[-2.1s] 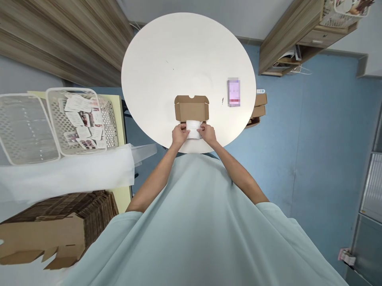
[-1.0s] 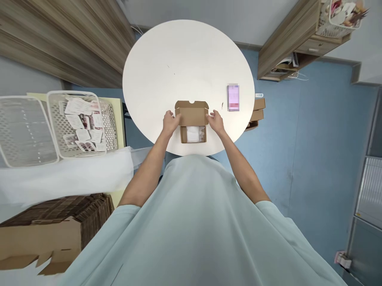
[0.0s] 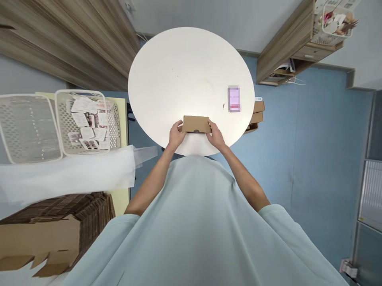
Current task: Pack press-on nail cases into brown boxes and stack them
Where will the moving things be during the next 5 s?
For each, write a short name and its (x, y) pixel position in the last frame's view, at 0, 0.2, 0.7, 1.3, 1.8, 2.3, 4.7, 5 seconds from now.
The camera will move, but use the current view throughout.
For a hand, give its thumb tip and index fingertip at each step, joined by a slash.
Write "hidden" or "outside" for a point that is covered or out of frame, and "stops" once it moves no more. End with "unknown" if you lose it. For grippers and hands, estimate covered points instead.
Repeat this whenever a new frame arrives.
brown cardboard mailer box: (196, 125) (196, 126) (197, 128) (196, 131) (196, 130) (197, 130) (202, 138) (203, 143)
left hand: (186, 131)/(183, 119) (186, 139)/(183, 124) (185, 138)/(186, 130) (186, 143)/(188, 136) (184, 140)/(185, 134) (186, 138)/(187, 133) (191, 137)/(190, 135) (194, 147)/(189, 143)
right hand: (208, 131)/(207, 118) (208, 136)/(209, 122) (210, 139)/(209, 131) (208, 142)/(208, 137) (210, 140)/(208, 137) (210, 137)/(208, 133) (211, 140)/(211, 133) (214, 145)/(214, 138)

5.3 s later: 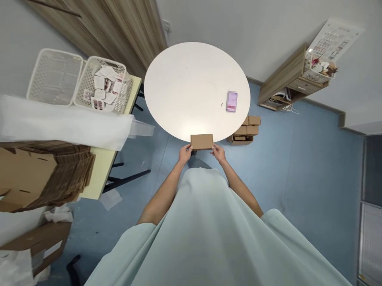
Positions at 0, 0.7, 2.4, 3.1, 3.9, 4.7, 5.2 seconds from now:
brown cardboard mailer box: (202, 142) (238, 147) (255, 128) stops
left hand: (195, 145)/(193, 144) (230, 152)/(229, 148) (256, 133)/(253, 133) (242, 121)/(241, 124) (116, 115)/(128, 115) (26, 79)/(56, 87) outside/(36, 88)
right hand: (211, 144)/(211, 143) (249, 151)/(246, 151) (259, 132)/(258, 134) (248, 115)/(244, 118) (143, 102)/(146, 105) (122, 78)/(128, 82) (115, 76)/(122, 75)

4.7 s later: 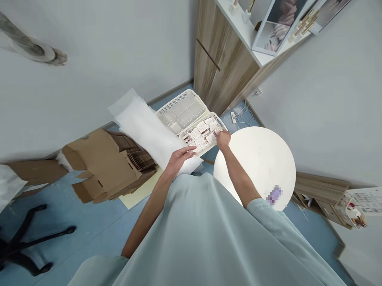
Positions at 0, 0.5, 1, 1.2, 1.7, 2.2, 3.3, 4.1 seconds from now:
card of pink press-on nails: hidden (215, 129) (212, 144) (218, 159) (228, 165) (250, 180) (260, 195) (250, 192)
left hand: (195, 151)/(197, 148) (183, 147)/(187, 144) (202, 151)/(205, 151) (213, 158)/(214, 160) (223, 165)/(221, 166) (245, 181)/(242, 180) (266, 196)/(259, 190) (256, 195)/(253, 179)
right hand: (219, 134)/(219, 135) (217, 132)/(220, 132) (217, 151)/(216, 152) (220, 166)/(219, 168) (226, 176)/(240, 170) (245, 186)/(252, 179) (265, 199)/(257, 198) (249, 199)/(246, 197)

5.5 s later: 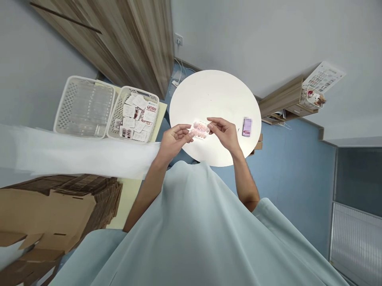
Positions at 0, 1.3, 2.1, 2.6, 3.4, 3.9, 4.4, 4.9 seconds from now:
card of pink press-on nails: (200, 130) (212, 129) (215, 139) (197, 143) (186, 138) stops
left hand: (196, 133)/(193, 128) (220, 133)/(210, 123) (217, 138)/(212, 142) (199, 138)/(196, 141) (175, 137)/(174, 134) (131, 131)/(133, 127) (91, 130)/(77, 122) (93, 119)/(77, 118)
right hand: (208, 124)/(206, 122) (228, 122)/(221, 120) (223, 135)/(220, 134) (202, 139)/(201, 138) (191, 135)/(194, 132) (155, 130)/(159, 127) (121, 133)/(125, 130) (123, 136)/(127, 134)

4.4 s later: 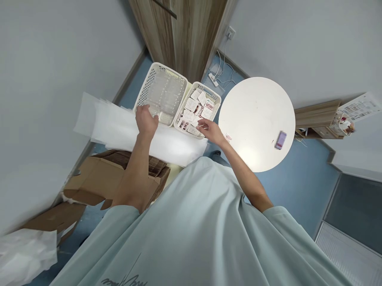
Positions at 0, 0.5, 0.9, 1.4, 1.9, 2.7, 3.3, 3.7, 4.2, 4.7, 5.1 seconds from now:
clear hinged plastic case: hidden hidden (151, 107) (170, 106) (250, 135) (268, 154) (267, 157) (270, 154) (270, 150) (261, 151) (239, 148)
left hand: (162, 116)/(152, 105) (164, 105)/(151, 101) (161, 110)/(148, 102) (180, 113)/(162, 94) (247, 144)/(244, 126) (269, 163)/(273, 149) (264, 163)/(273, 151) (269, 163)/(272, 148) (270, 161)/(265, 143) (261, 153)/(255, 142) (240, 149)/(233, 141)
right hand: (195, 126)/(195, 124) (196, 130)/(197, 128) (200, 134)/(199, 131) (212, 134)/(210, 130) (253, 142)/(251, 132) (269, 158)/(262, 150) (272, 159)/(261, 150) (277, 155)/(266, 150) (272, 150)/(264, 150) (268, 151)/(260, 152) (245, 142)/(243, 143)

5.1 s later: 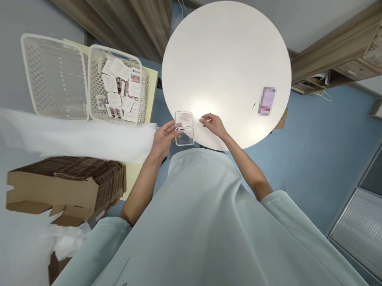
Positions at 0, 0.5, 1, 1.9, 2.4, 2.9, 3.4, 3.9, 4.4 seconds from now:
card of pink press-on nails: (186, 118) (185, 116) (197, 117) (231, 128) (227, 132) (224, 134) (221, 136) (222, 142) (223, 145)
clear hinged plastic case: (184, 129) (159, 127) (177, 123) (225, 120) (227, 121) (225, 124) (221, 126) (222, 131) (223, 136)
left hand: (181, 131)/(177, 121) (156, 130)/(153, 122) (176, 126)/(172, 117) (222, 123)/(219, 114) (225, 123)/(221, 114) (224, 126)/(221, 117) (219, 129)/(216, 119) (219, 134)/(217, 124) (217, 133)/(218, 128)
right hand: (198, 119)/(201, 119) (186, 122)/(189, 115) (201, 117)/(201, 115) (235, 125)/(234, 123) (232, 129)/(229, 126) (230, 131)/(224, 128) (225, 134)/(223, 133) (235, 117)/(230, 117) (240, 123)/(231, 121)

